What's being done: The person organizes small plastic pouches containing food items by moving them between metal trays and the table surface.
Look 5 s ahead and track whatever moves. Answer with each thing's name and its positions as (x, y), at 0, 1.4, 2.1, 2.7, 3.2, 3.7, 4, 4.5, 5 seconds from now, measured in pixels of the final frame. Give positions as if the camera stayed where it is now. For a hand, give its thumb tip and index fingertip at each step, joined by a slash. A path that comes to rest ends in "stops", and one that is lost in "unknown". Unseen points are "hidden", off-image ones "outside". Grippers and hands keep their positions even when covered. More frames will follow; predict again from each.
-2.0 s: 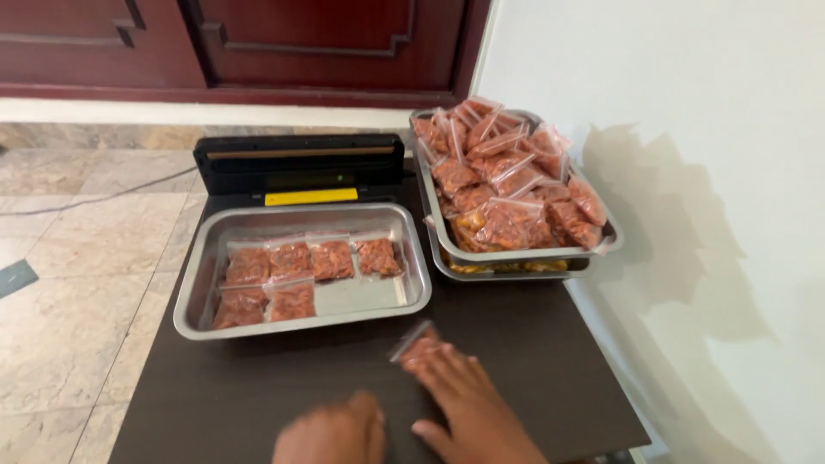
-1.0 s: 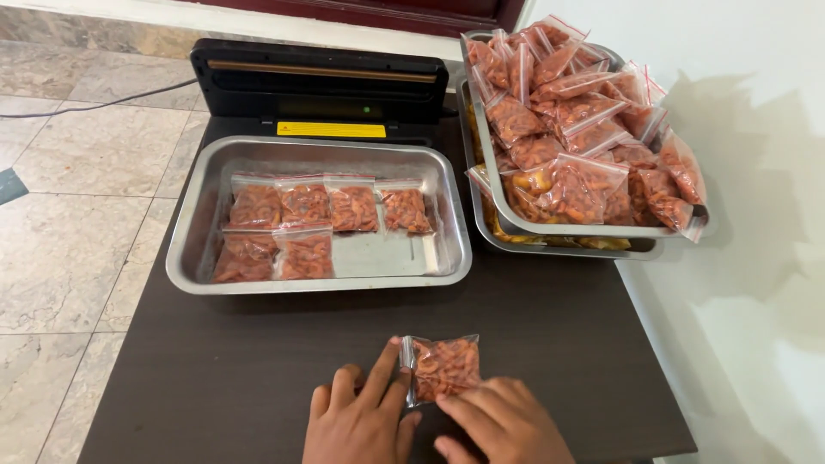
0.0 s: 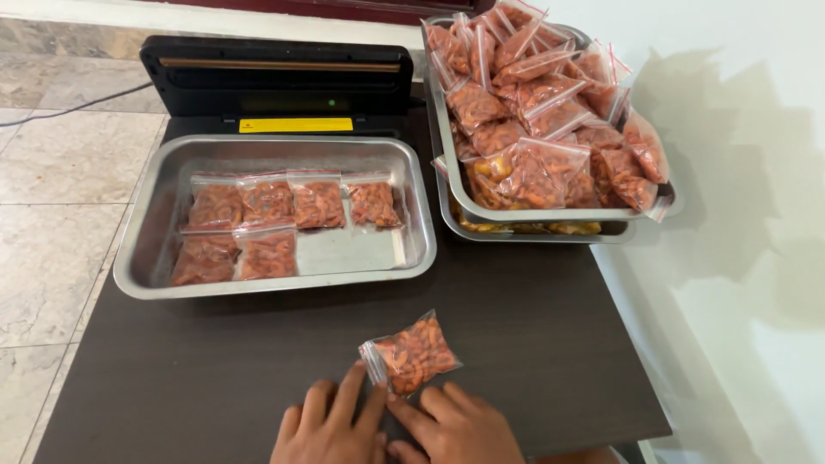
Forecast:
small zip pouch of red snacks: (411, 353) (429, 364) (436, 375) (385, 366) (373, 355) (384, 357) (396, 353) (397, 360) (382, 349)
left hand: (379, 427)/(379, 381) (388, 375)/(386, 332) (386, 369)/(393, 363) (347, 450)/(356, 400) (330, 424)/(343, 404) (314, 381)/(332, 362) (372, 355)/(341, 351) (351, 381)/(389, 316) (364, 362)/(347, 356)
right hand: (395, 442)/(389, 396) (384, 455)/(390, 397) outside/(400, 418) outside/(371, 428) (365, 425)/(375, 431) (373, 430)/(383, 434) (370, 451)/(373, 409) (432, 436)/(419, 422) (382, 365)/(405, 349)

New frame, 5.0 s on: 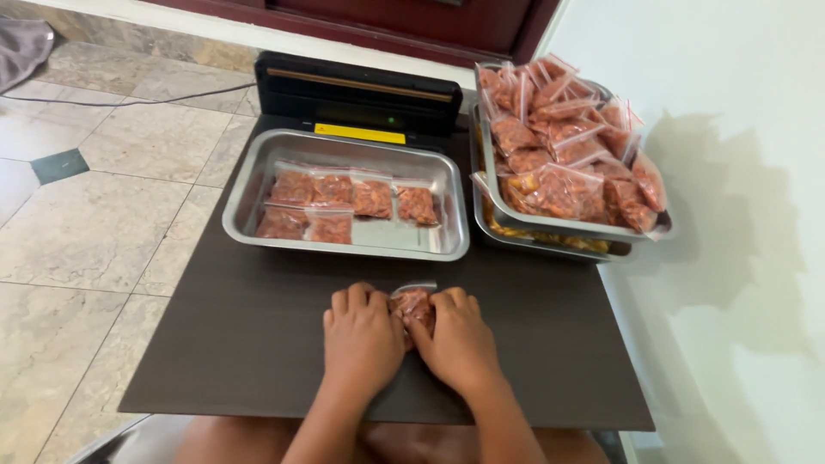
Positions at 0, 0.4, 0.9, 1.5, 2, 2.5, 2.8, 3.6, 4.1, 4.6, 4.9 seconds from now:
small zip pouch of red snacks: (412, 309) (403, 299) (379, 208) (373, 229) stops
small zip pouch of red snacks: (570, 195) (570, 195) (570, 195) (570, 195) (568, 183) (576, 183) (590, 179) (394, 329) (342, 332) (274, 309) (254, 309)
left hand: (398, 315)/(384, 310) (393, 321)/(382, 294) (334, 305)/(312, 288) (373, 328)/(366, 333) (418, 353)/(381, 378) (419, 353)/(397, 357) (427, 356)/(405, 358) (391, 345)/(387, 313) (314, 330)/(309, 327) (277, 340)/(280, 298) (337, 289)/(315, 246)
right hand: (412, 320)/(431, 313) (408, 319)/(427, 289) (380, 210)/(386, 208) (376, 235)/(379, 237) (543, 160)/(553, 151) (579, 182)/(587, 151) (591, 180)/(618, 147) (421, 325)/(425, 320) (414, 344)/(409, 336) (409, 393)/(403, 392) (437, 412)/(420, 403)

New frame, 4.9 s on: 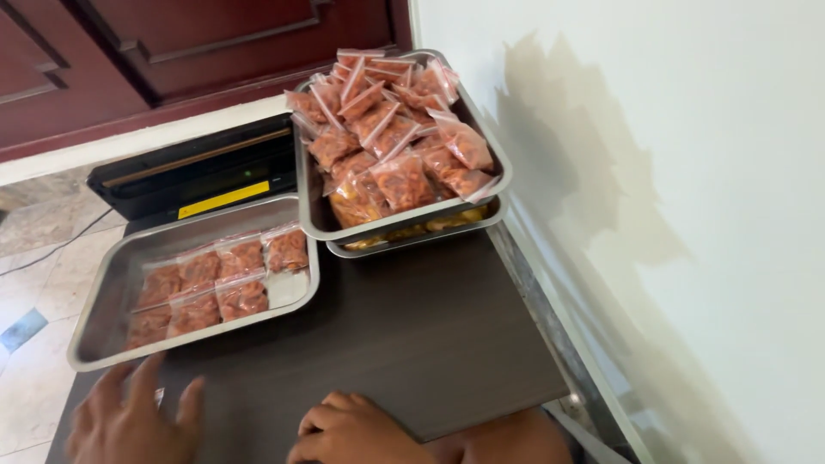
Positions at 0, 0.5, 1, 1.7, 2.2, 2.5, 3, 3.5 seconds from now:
small zip pouch of red snacks: (404, 183) (410, 181) (404, 171) (173, 379) (85, 412) (109, 402) (129, 384) (129, 384)
left hand: (198, 383)/(155, 354) (419, 196)/(385, 162) (383, 175)/(376, 176) (145, 417)/(145, 415) (35, 445)/(44, 450) (68, 431)/(75, 431) (164, 461)/(158, 424) (241, 439)/(253, 427)
right hand: outside outside outside/(306, 463) outside/(296, 446) outside/(293, 438) outside/(295, 432) (283, 461)/(283, 428) (474, 152)/(481, 133)

